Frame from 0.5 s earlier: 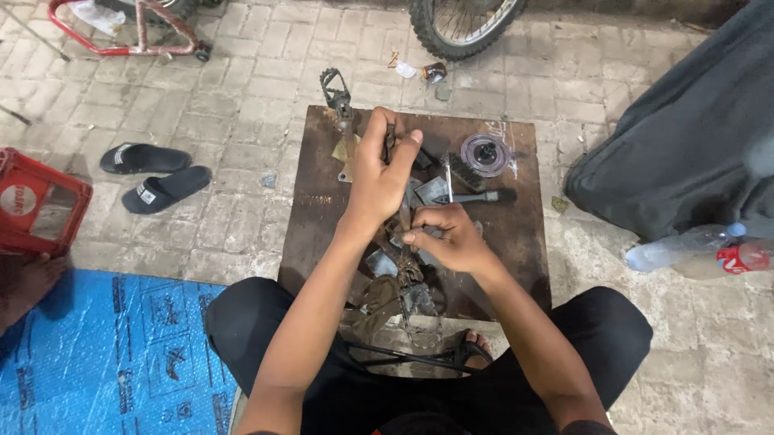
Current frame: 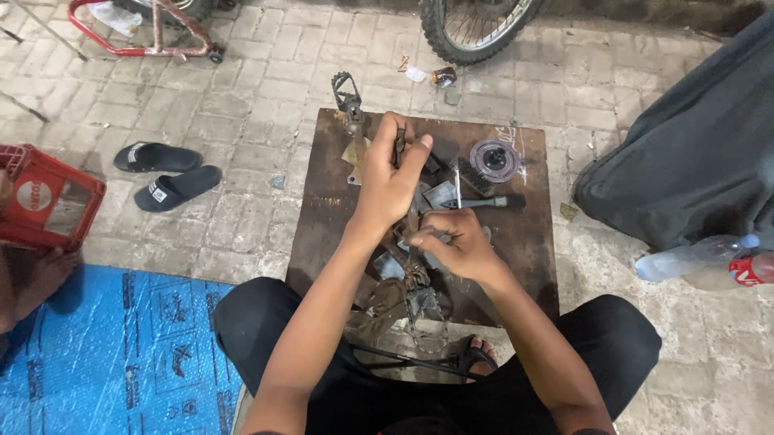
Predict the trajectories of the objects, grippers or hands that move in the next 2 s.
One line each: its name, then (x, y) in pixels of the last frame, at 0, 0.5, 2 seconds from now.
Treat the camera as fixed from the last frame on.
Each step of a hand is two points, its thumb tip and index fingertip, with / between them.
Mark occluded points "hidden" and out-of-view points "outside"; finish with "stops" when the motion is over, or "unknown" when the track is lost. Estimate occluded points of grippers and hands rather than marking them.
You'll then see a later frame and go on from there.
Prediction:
grey cloth rag: hidden (449, 242) (415, 241)
right hand: (413, 229)/(425, 250) (464, 221)/(468, 214) (422, 226)/(422, 225)

